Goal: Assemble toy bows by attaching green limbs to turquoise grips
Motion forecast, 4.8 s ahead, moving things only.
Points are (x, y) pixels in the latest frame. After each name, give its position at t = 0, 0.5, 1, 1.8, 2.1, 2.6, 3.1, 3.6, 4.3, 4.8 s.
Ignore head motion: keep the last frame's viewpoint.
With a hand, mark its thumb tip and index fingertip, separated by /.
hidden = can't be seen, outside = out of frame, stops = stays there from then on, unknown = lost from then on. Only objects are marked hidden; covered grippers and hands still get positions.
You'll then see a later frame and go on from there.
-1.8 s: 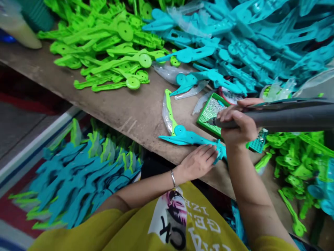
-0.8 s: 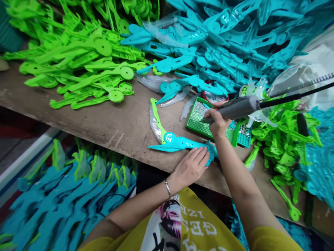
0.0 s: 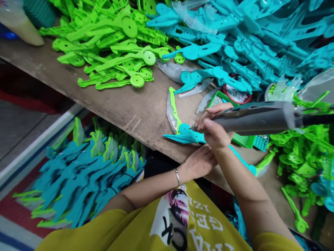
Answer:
grey electric screwdriver: (248, 119) (219, 110) (308, 131) (297, 134) stops
turquoise toy bow with green limbs: (215, 144) (215, 145) (223, 149) (225, 150) (237, 155) (240, 157) (218, 157) (216, 158) (214, 158) (211, 156)
left hand: (217, 162)/(221, 156) (217, 162)/(220, 157) (217, 162)/(224, 150) (185, 140)/(192, 131) (188, 137)/(193, 128) (188, 138)/(191, 132) (185, 147)/(188, 135) (194, 148)/(211, 133) (236, 178)/(232, 171) (251, 194)/(248, 187)
right hand: (207, 120)/(212, 111) (184, 124)/(188, 119) (253, 129)/(252, 124) (248, 181)/(252, 169) (265, 186)/(272, 182) (268, 188)/(278, 189) (243, 191)/(257, 195) (242, 189)/(249, 180) (237, 187)/(245, 179) (252, 198)/(258, 191)

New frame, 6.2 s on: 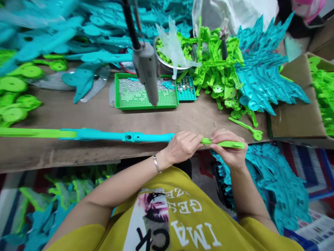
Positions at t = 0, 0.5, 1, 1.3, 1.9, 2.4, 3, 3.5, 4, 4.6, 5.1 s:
turquoise toy bow with green limbs: (130, 137) (152, 133) (171, 129) (175, 129) (166, 130) (163, 129) (161, 134) (160, 136) (157, 136) stops
left hand: (207, 145)/(203, 141) (111, 148)/(72, 144) (115, 140)/(106, 130) (117, 138)/(107, 133) (84, 142)/(80, 135) (43, 141)/(56, 134) (55, 115)/(70, 117) (76, 130)/(64, 124) (83, 146)/(83, 139) (85, 146)/(86, 141) (75, 147)/(75, 141)

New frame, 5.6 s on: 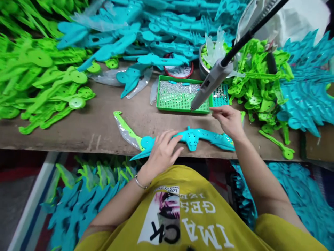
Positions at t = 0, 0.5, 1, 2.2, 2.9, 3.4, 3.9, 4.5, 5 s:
turquoise toy bow with green limbs: (192, 138) (192, 137) (192, 137) (194, 128) (179, 154) (173, 160) (176, 165) (178, 171) (178, 170)
small hammer with wrapped head: (271, 58) (271, 58) (271, 58) (271, 58) (271, 58) (278, 41) outside (250, 175) (258, 165)
left hand: (181, 147)/(182, 136) (194, 150)/(191, 132) (193, 150)/(192, 132) (199, 139)/(193, 121) (174, 165)/(180, 140) (171, 171)/(176, 147) (177, 178)/(182, 153) (179, 184)/(183, 159) (179, 183)/(182, 158)
right hand: (213, 112)/(209, 109) (212, 132)/(212, 133) (213, 132)/(212, 133) (237, 142)/(238, 136) (247, 125)/(244, 121) (268, 56)/(275, 47) (332, 52)/(277, 90) (252, 190)/(255, 196) (251, 176)/(254, 183)

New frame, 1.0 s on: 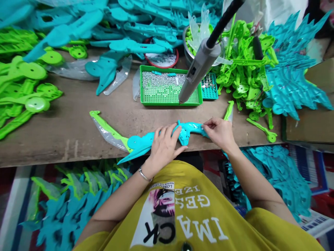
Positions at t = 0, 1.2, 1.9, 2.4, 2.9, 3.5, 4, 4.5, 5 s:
turquoise toy bow with green limbs: (183, 132) (184, 124) (170, 153) (166, 158) (169, 163) (172, 169) (171, 167) (176, 168) (189, 173)
small hammer with wrapped head: (257, 43) (257, 43) (257, 43) (263, 24) outside (241, 163) (248, 153) (245, 137) (172, 147)
left hand: (185, 146)/(182, 127) (190, 135)/(182, 116) (167, 164)/(171, 137) (165, 170)/(168, 145) (171, 176)/(174, 150) (174, 181)/(176, 156) (174, 180)/(175, 155) (178, 182)/(182, 156) (190, 189)/(200, 166)
right hand: (204, 125)/(203, 126) (227, 133)/(228, 128) (236, 116)/(233, 112) (253, 41)/(260, 32) (314, 35)/(263, 78) (242, 176)/(245, 181) (242, 164)/(244, 170) (240, 148)/(242, 153) (188, 151)/(189, 147)

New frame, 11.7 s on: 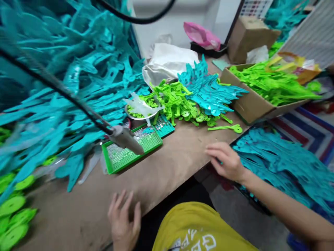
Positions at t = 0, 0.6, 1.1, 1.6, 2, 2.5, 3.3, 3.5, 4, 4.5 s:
left hand: (137, 204)/(133, 194) (154, 191)/(151, 181) (154, 191)/(154, 182) (164, 183)/(165, 174) (194, 130)/(193, 120) (195, 93)/(192, 80) (185, 93)/(189, 89) (190, 92)/(189, 92) (190, 97)/(192, 91) (195, 84)/(197, 84)
right hand: (212, 157)/(204, 154) (205, 108)/(204, 100) (208, 91)/(209, 86) (211, 100)/(212, 91) (220, 96)/(219, 88) (223, 99)/(222, 89) (223, 99)/(223, 90) (220, 101)/(218, 92) (207, 108)/(212, 99) (209, 101)/(214, 96)

